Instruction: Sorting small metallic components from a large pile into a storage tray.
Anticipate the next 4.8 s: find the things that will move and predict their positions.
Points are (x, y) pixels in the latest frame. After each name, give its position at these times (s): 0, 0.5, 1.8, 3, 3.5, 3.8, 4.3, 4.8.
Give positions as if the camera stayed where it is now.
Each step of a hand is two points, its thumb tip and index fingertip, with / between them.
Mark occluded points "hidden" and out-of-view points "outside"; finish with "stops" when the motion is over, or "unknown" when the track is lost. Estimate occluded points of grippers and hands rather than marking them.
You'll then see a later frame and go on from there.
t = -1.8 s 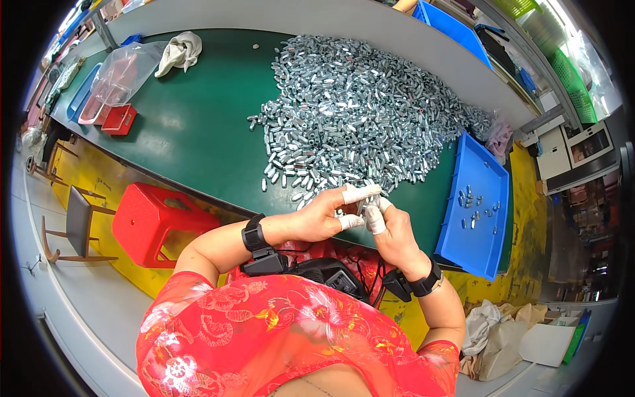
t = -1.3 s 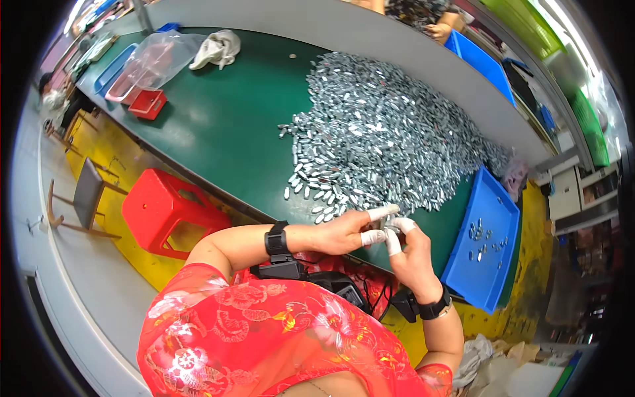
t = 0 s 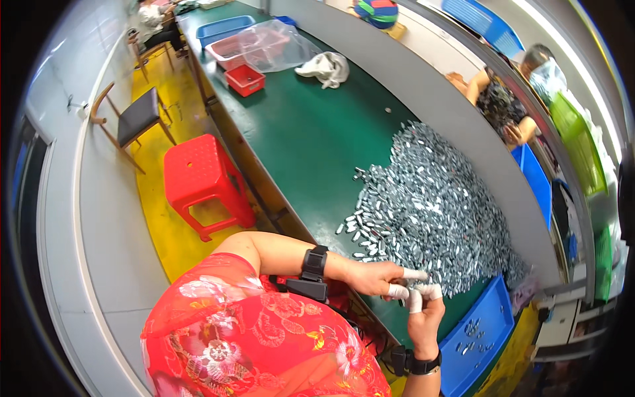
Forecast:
small dark metal block: (408, 283) (398, 267) hidden hidden hidden hidden hidden hidden
small silver metal component: (413, 287) (406, 269) hidden hidden hidden hidden hidden hidden
left hand: (405, 296)/(426, 273) (399, 281)/(417, 257) (365, 210)/(368, 191) (348, 201)/(347, 181) (349, 202)/(349, 182) unknown
right hand: (415, 291)/(416, 292) (410, 272)/(410, 274) (478, 329)/(482, 327) (416, 299)/(424, 296) (428, 301)/(433, 297) (436, 303)/(439, 297) (429, 292)/(432, 287) (412, 291)/(414, 287)

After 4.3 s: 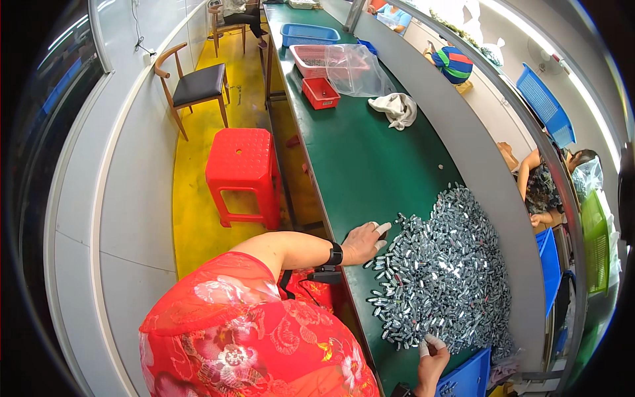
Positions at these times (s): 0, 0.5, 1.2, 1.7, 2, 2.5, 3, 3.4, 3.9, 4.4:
small dark metal block: hidden hidden hidden hidden hidden hidden (418, 312) (403, 311) (398, 313) hidden
small silver metal component: hidden hidden hidden hidden hidden (392, 339) (424, 323) (407, 320) (403, 319) hidden
right hand: (423, 345)/(427, 340) (410, 339)/(412, 336) (403, 345)/(405, 342) (401, 344)/(403, 341) (399, 345)/(401, 341) (397, 342)/(399, 339) (421, 328)/(431, 320) (405, 325)/(412, 317) (402, 326)/(406, 321) (407, 324)/(411, 320)

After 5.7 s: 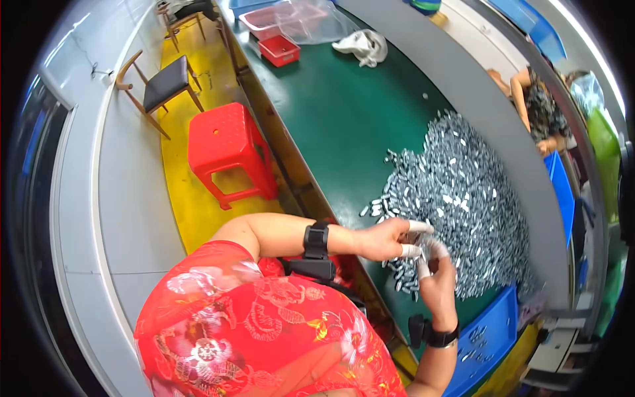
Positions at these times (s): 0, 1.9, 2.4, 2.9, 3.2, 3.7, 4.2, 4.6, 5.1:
small dark metal block: (417, 239) (419, 248) (420, 253) (424, 255) (426, 256) hidden hidden hidden (371, 206)
left hand: (419, 253)/(433, 228) (421, 265)/(437, 238) (415, 265)/(440, 235) (427, 263)/(431, 256) (430, 266)/(441, 250) (440, 268)/(441, 261) (424, 226)/(426, 224) (384, 208)/(389, 196) (369, 212)/(379, 195)
right hand: (424, 260)/(428, 248) (430, 255)/(431, 251) (429, 252)/(427, 257) (435, 255)/(432, 258) (443, 252)/(437, 259) (453, 257)/(446, 264) (478, 311)/(479, 306) (455, 298)/(458, 292) (422, 267)/(429, 262)

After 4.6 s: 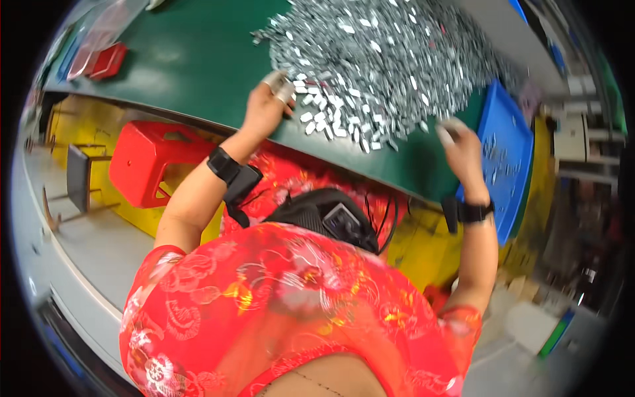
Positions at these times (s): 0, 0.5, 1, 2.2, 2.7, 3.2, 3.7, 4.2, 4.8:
small dark metal block: hidden (279, 100) (332, 94) (364, 126) (360, 122) (368, 114) (307, 95) (266, 85) (277, 89)
small silver metal component: hidden hidden (438, 91) (374, 124) (369, 119) (377, 112) (459, 141) (493, 157) hidden
left hand: (296, 90)/(294, 76) (282, 106)/(279, 83) (345, 99)/(347, 76) (367, 141)/(381, 103) (369, 139)/(380, 100) (371, 128)/(381, 104) (379, 118)/(387, 99) (277, 87)/(270, 71) (289, 92)/(276, 71)
right hand: (444, 133)/(443, 126) (383, 120)/(387, 110) (437, 99)/(437, 83) (377, 118)/(370, 130) (377, 115)/(373, 123) (383, 114)/(385, 121) (394, 119)/(394, 126) (488, 160)/(491, 154) (432, 135)/(435, 133)

